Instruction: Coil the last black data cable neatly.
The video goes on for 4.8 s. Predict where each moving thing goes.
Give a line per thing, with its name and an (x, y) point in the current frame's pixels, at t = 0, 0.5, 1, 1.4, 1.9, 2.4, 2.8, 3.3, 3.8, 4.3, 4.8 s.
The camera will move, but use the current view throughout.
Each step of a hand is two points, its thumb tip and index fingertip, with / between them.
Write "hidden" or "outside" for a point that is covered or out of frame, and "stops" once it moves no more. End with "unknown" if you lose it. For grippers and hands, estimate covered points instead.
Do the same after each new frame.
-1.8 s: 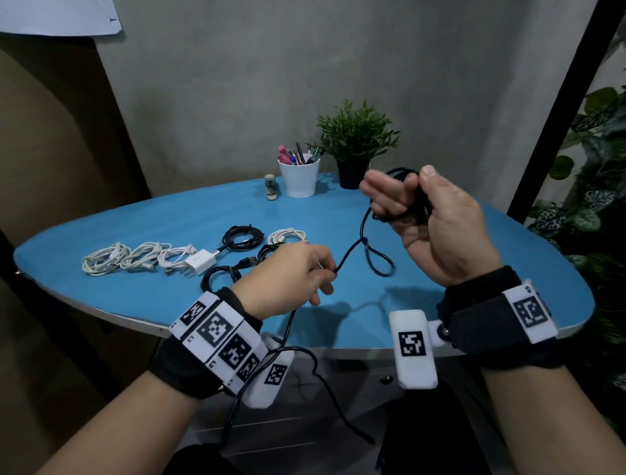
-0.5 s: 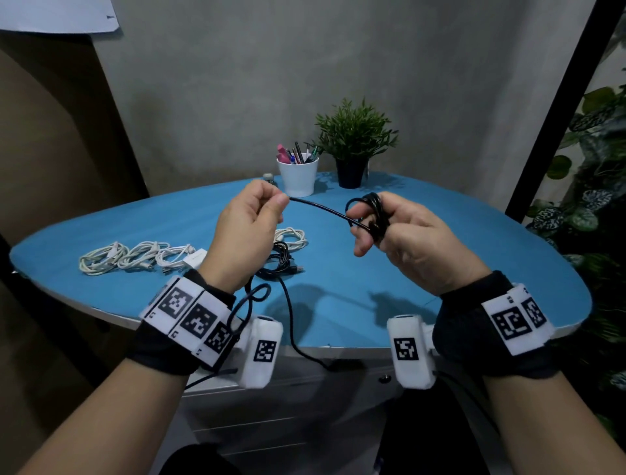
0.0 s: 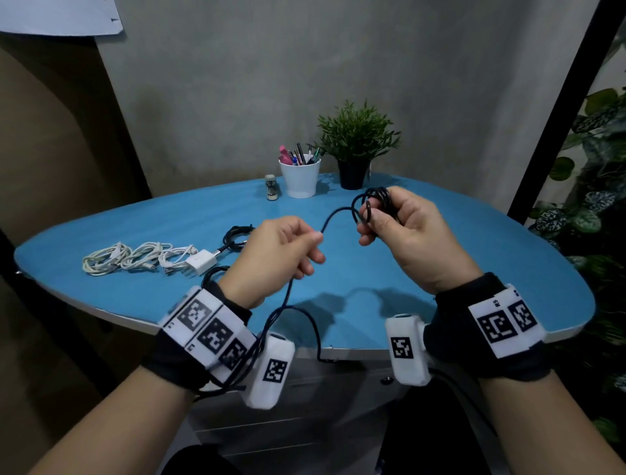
long black USB cable: (375, 204) (388, 212) (349, 259) (381, 221) (377, 218) (341, 256) (388, 222) (366, 233) (380, 224) (400, 205) (356, 238)
left hand: (317, 233)/(317, 243) (360, 276)/(370, 293) (287, 189)/(304, 203) (330, 251)/(327, 249) (339, 247)/(358, 253) (296, 195)/(292, 204) (322, 238)/(317, 247) (340, 246)/(340, 227) (348, 284)/(338, 290) (344, 304)/(342, 316) (311, 212)/(316, 231)
right hand: (367, 210)/(365, 213) (378, 211)/(380, 217) (345, 247)/(364, 273) (391, 191)/(388, 213) (368, 216)/(365, 226) (336, 243)/(355, 269) (411, 179)/(404, 216) (378, 206)/(382, 226) (384, 198)/(378, 212) (388, 205)/(380, 198) (342, 244)/(345, 243)

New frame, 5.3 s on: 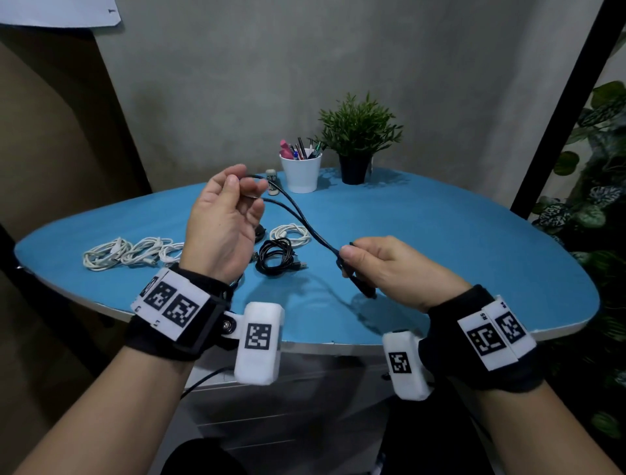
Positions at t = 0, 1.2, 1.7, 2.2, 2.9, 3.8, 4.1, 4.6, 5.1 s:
long black USB cable: (350, 266) (419, 186) (366, 241) (358, 240) (355, 247) (374, 216) (351, 243) (356, 241) (349, 248)
left hand: (234, 177)/(241, 168) (351, 282)/(352, 296) (325, 209)/(329, 216) (351, 248)/(352, 233) (350, 246)/(359, 239) (314, 237)/(317, 250) (294, 217)/(294, 216) (321, 210)/(343, 226) (357, 255)/(352, 252)
right hand: (338, 248)/(346, 276) (404, 184)/(394, 181) (350, 236)/(361, 243) (365, 214)/(361, 233) (359, 219)/(361, 240) (390, 198)/(376, 197) (361, 222)/(349, 221) (366, 224)/(351, 219) (359, 229)/(348, 225)

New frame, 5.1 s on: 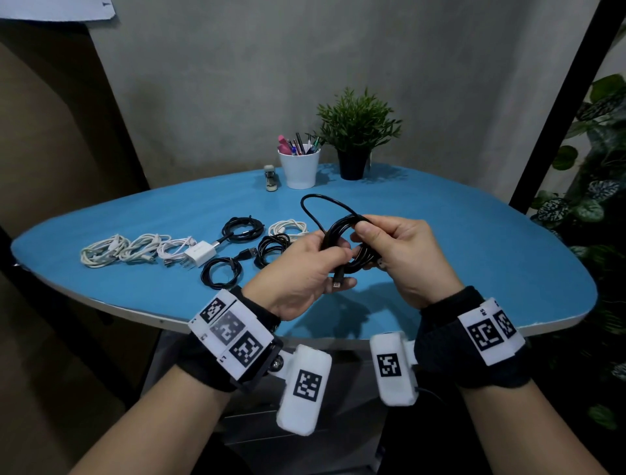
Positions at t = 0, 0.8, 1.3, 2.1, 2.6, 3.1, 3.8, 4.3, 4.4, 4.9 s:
long black USB cable: (348, 243) (371, 215) (373, 219) (363, 211) (349, 244) (341, 247) (335, 241) (352, 252) (349, 250) (344, 251)
left hand: (356, 250)/(351, 247) (365, 271)/(367, 276) (314, 241)/(307, 249) (343, 236)/(338, 244) (341, 199)/(338, 228) (344, 207)/(342, 233) (328, 215)/(311, 241) (350, 223)/(342, 247) (345, 221)/(337, 246) (333, 226)/(341, 223)
right hand: (357, 224)/(347, 220) (382, 198)/(379, 187) (385, 200)/(378, 190) (381, 191)/(367, 193) (356, 217)/(364, 213) (360, 246)/(343, 228) (388, 202)/(382, 195) (364, 211)/(372, 212) (363, 217)/(360, 213) (354, 234)/(355, 213)

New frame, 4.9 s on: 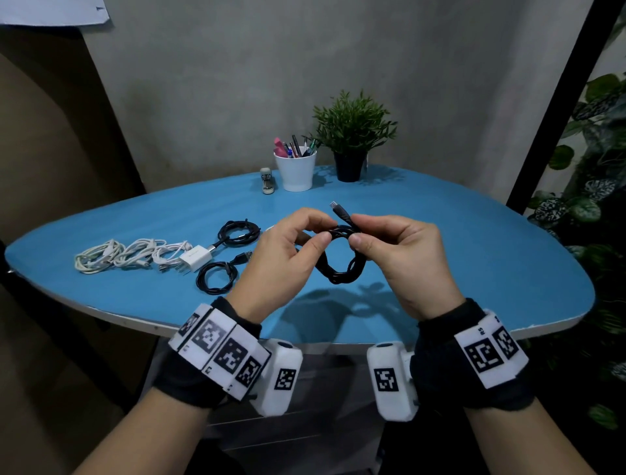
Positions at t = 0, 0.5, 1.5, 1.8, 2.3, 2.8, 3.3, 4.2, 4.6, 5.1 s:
long black USB cable: (339, 255) (351, 264) (344, 259) (333, 264) (327, 261) (333, 262) (333, 262) (334, 253) (329, 257) (334, 268)
left hand: (328, 230)/(336, 227) (337, 247)/(337, 248) (326, 238)/(322, 241) (322, 220)/(319, 223) (310, 223)/(315, 223) (310, 225)/(318, 228) (313, 233)/(322, 235) (327, 230)/(332, 219) (323, 235)/(331, 225) (318, 225)/(325, 232)
right hand: (349, 238)/(350, 217) (344, 238)/(345, 225) (347, 226)/(345, 218) (339, 233)/(331, 224) (336, 231)/(335, 238) (343, 232)/(338, 237) (347, 230)/(342, 233) (345, 219)/(342, 214) (338, 235)/(324, 222) (337, 249)/(324, 231)

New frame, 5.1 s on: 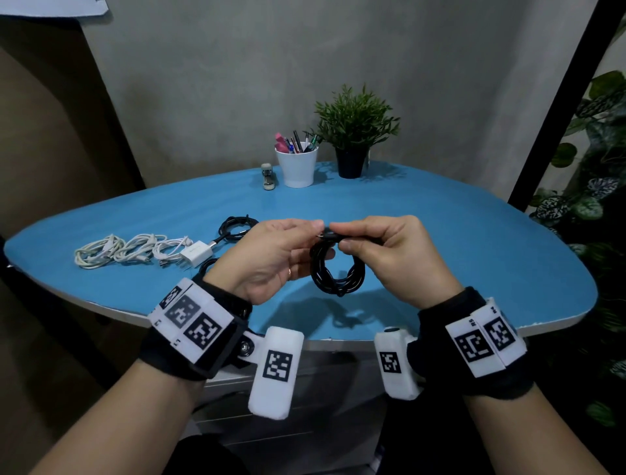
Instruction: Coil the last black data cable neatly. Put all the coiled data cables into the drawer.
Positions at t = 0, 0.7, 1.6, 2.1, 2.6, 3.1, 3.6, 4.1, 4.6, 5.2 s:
long black USB cable: (336, 264) (339, 270) (337, 273) (342, 268) (331, 253) (320, 257) (319, 260) (278, 261) (233, 329) (233, 404)
grey cabinet drawer: (318, 377) (318, 377) (318, 377) (318, 377) (318, 377) (318, 377) (318, 377) (318, 377) (318, 377) (304, 389)
left hand: (320, 221)/(328, 228) (308, 217)/(323, 210) (345, 250)/(323, 240) (326, 241)/(314, 249) (313, 225)/(332, 224) (314, 217)/(334, 228) (321, 226)/(318, 236) (264, 235)/(277, 232) (154, 316)/(152, 323) (191, 383)/(185, 388)
right hand: (339, 245)/(327, 227) (343, 247)/(337, 239) (334, 247)/(334, 242) (338, 242)/(342, 234) (334, 249)/(338, 237) (350, 241)/(340, 231) (329, 247)/(332, 247) (299, 246)/(299, 246) (262, 306)/(268, 308) (257, 385)/(260, 388)

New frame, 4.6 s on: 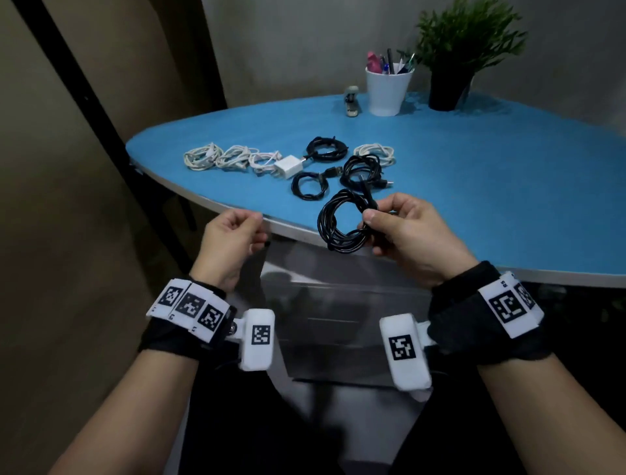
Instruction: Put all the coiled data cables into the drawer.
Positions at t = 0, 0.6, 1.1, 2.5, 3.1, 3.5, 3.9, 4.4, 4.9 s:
long black USB cable: (346, 221) (325, 295) (328, 312) (297, 388) (297, 394) (297, 394) (297, 394) (297, 394) hidden
small coiled black cable: (310, 185) (310, 185) (310, 185) (310, 185) (310, 185) (310, 185) (323, 185) (311, 215) (314, 358)
thick coiled black cable: (363, 173) (363, 173) (363, 173) (363, 173) (363, 173) (359, 176) (356, 179) (346, 198) (353, 365)
grey cabinet drawer: (357, 306) (361, 313) (367, 318) (368, 388) (373, 389) (369, 382) stops
left hand: (258, 213)/(258, 218) (275, 281)/(268, 286) (280, 277)/(278, 292) (256, 430)/(235, 407) (244, 434)/(239, 424) (295, 223)/(281, 231) (314, 201)/(311, 198) (309, 217)/(300, 222) (310, 344)/(308, 342)
right hand: (363, 213)/(372, 212) (340, 288)/(344, 289) (343, 304)/(347, 305) (302, 372)/(301, 361) (287, 336)/(287, 334) (331, 203)/(343, 212) (362, 194)/(367, 189) (357, 225)/(364, 222) (370, 371)/(368, 368)

